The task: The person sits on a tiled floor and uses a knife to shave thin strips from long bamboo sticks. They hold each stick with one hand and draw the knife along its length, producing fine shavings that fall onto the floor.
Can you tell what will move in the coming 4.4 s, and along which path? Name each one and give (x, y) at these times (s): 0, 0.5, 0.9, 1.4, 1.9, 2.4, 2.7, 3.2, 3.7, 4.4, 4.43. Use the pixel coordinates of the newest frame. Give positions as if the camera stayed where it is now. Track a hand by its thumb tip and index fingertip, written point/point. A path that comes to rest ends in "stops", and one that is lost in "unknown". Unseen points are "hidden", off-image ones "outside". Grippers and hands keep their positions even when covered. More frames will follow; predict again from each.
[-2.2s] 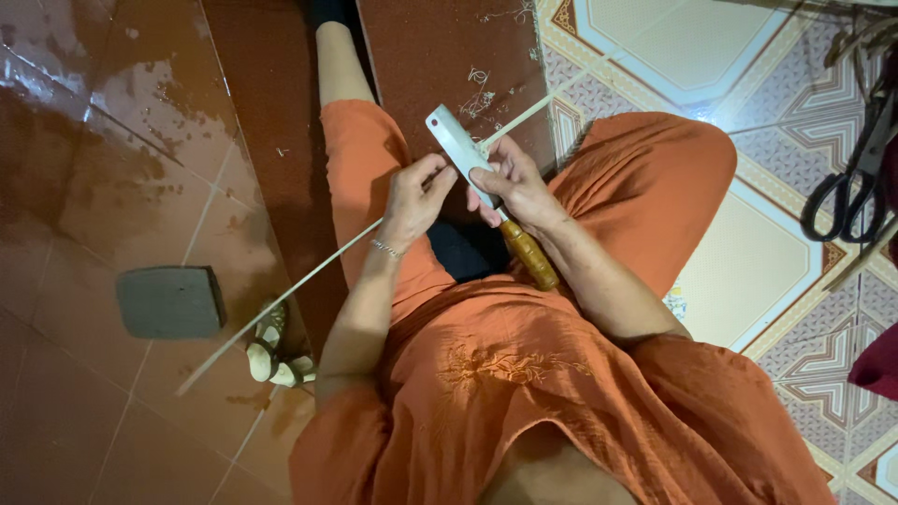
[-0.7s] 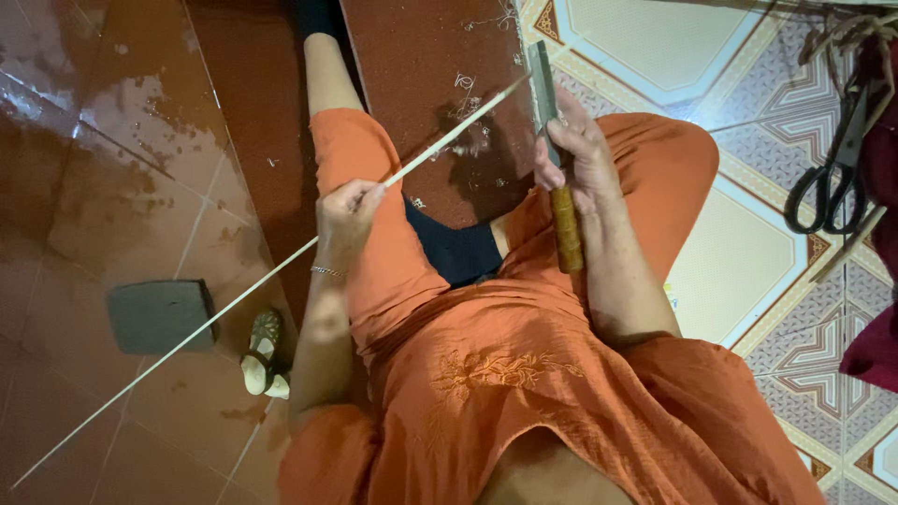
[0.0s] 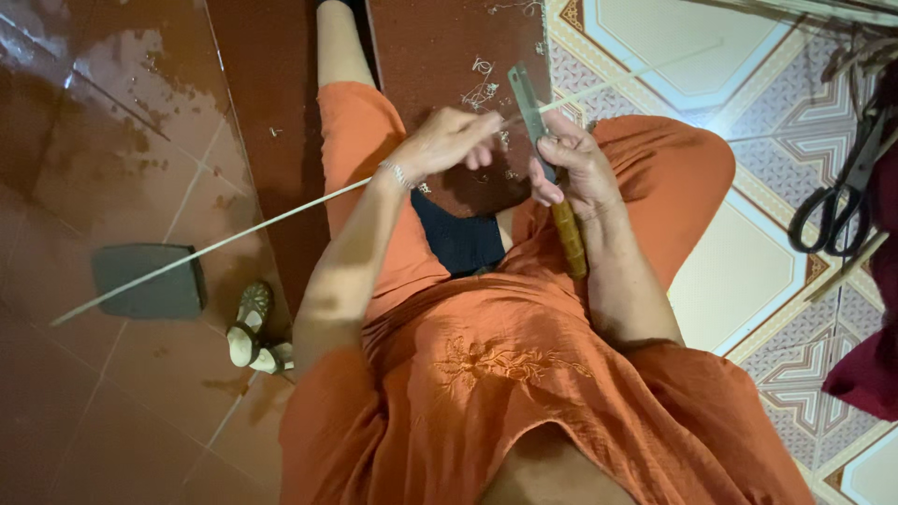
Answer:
knife with wooden handle: (549, 171) (559, 162) (575, 151) (537, 193) (554, 181) (542, 209) (528, 197) (480, 204) (516, 182) (470, 215) (472, 215)
thin bamboo strip: (393, 174) (389, 173) (377, 169) (278, 148) (162, 198) (463, 105) (448, 135) (486, 142) (468, 156) (436, 181) (436, 181)
clump of curly bamboo shavings: hidden (414, 80) (373, 104) stops
left hand: (491, 123)/(489, 145) (352, 83)/(355, 85) (324, 193)/(333, 192) (332, 148)/(344, 136) outside (399, 137)/(408, 133) (428, 151)/(430, 149) (422, 181)/(419, 181) (366, 218)/(364, 222) (421, 192)/(424, 196) (424, 191)/(426, 194)
right hand: (543, 141)/(527, 112) (555, 127)/(545, 105) (569, 119)/(558, 96) (522, 157)/(499, 130) (547, 148)/(521, 124) (537, 190)/(508, 151) (516, 175)/(495, 134) (464, 179)/(458, 158) (502, 157)/(499, 141) (452, 194)/(447, 176) (453, 195)/(448, 176)

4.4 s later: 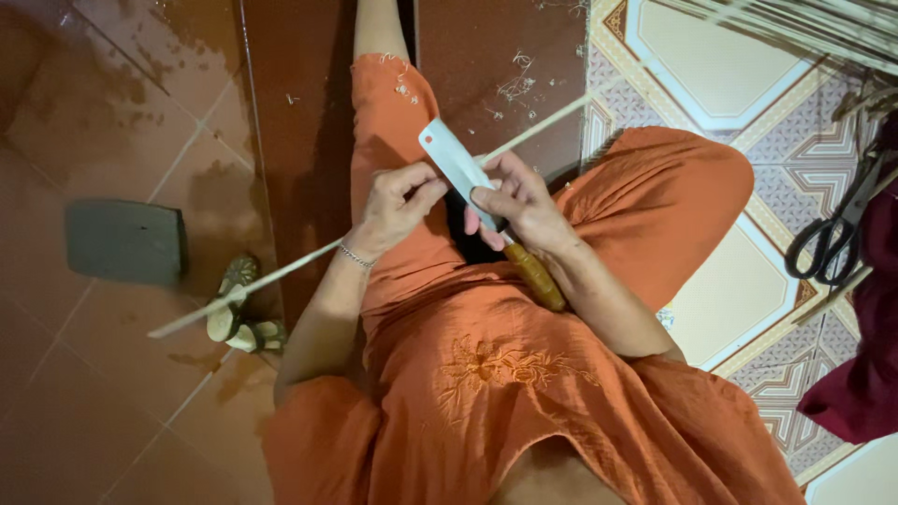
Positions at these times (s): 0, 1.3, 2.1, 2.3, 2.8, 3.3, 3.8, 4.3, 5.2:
knife with wooden handle: (491, 215) (589, 177) (573, 186) (605, 173) (585, 186) (593, 188) (699, 151) (571, 180) (499, 206)
thin bamboo strip: (456, 175) (434, 175) (428, 189) (410, 191) (398, 184) (400, 198) (353, 202) (422, 180) (406, 190)
left hand: (442, 184)/(442, 187) (321, 223)/(328, 224) (421, 194)/(426, 191) (376, 203)/(381, 200) (402, 183)/(406, 176) (466, 165)/(469, 165) (405, 167)/(409, 165) (455, 156)/(458, 159) (443, 177)/(442, 170)
right hand: (475, 192)/(470, 172) (562, 143)/(567, 126) (537, 151)/(537, 138) (557, 139)/(558, 124) (535, 150)/(537, 136) (538, 153)/(539, 137) (651, 109)/(650, 91) (535, 146)/(532, 119) (478, 180)/(467, 154)

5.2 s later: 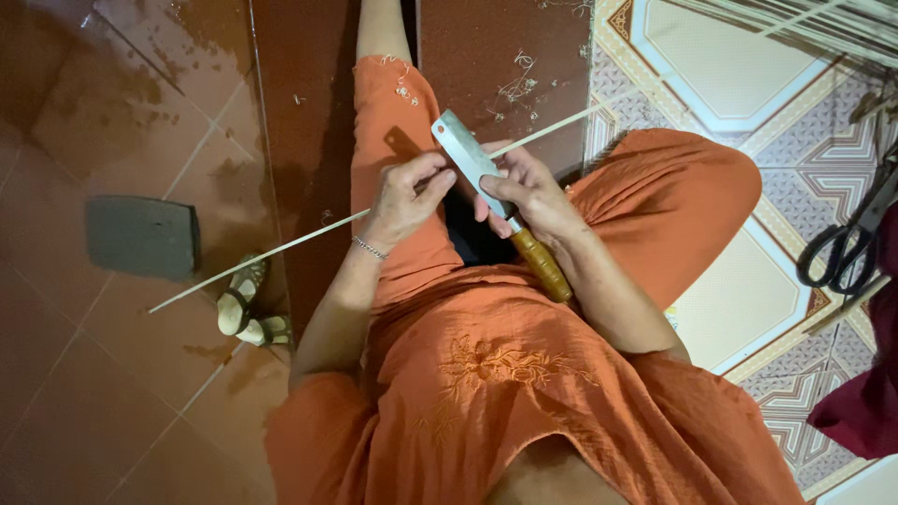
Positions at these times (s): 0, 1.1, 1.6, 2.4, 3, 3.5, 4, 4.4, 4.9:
knife with wooden handle: (501, 208) (549, 196) (543, 197) (506, 171) stops
thin bamboo strip: (414, 189) (226, 118) hidden hidden hidden hidden hidden hidden hidden
thin bamboo strip: hidden hidden hidden (140, 142) (379, 68) (298, 62) outside (578, 5) (670, 24)
clump of curly bamboo shavings: (403, 88) (403, 88) (403, 88) (403, 88) (403, 88) (403, 88) (403, 88) (391, 64) (481, 46)
left hand: (451, 176)/(451, 169) (226, 125)/(225, 126) outside outside (344, 74)/(355, 47) (378, 67)/(387, 66) (355, 67)/(366, 50) (386, 65)/(390, 59) (470, 38)/(473, 31)
right hand: (486, 180)/(475, 154) (537, 164)/(542, 129) (526, 161)/(531, 128) (509, 116)/(493, 77) (594, 47)/(573, 63) (610, 31)/(583, 53) (668, 13)/(634, 21) (684, 4)/(649, 16) (721, 7)/(684, 10)

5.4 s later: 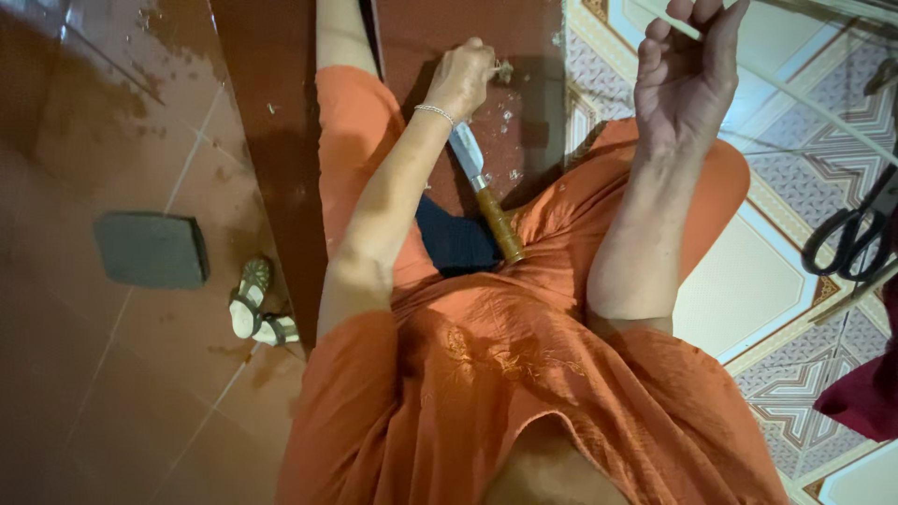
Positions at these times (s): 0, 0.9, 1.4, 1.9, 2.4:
thin bamboo strip: (688, 28) (690, 8) (339, 172) (352, 194) (396, 146)
clump of curly bamboo shavings: (501, 69) outside stops
left hand: (485, 68)/(487, 72) outside (455, 143)/(443, 109) (370, 158)/(372, 154) (402, 141)/(402, 137)
right hand: (745, 11)/(704, 9) outside (548, 81)/(528, 88) (499, 144)/(529, 102) (496, 146)/(499, 118)

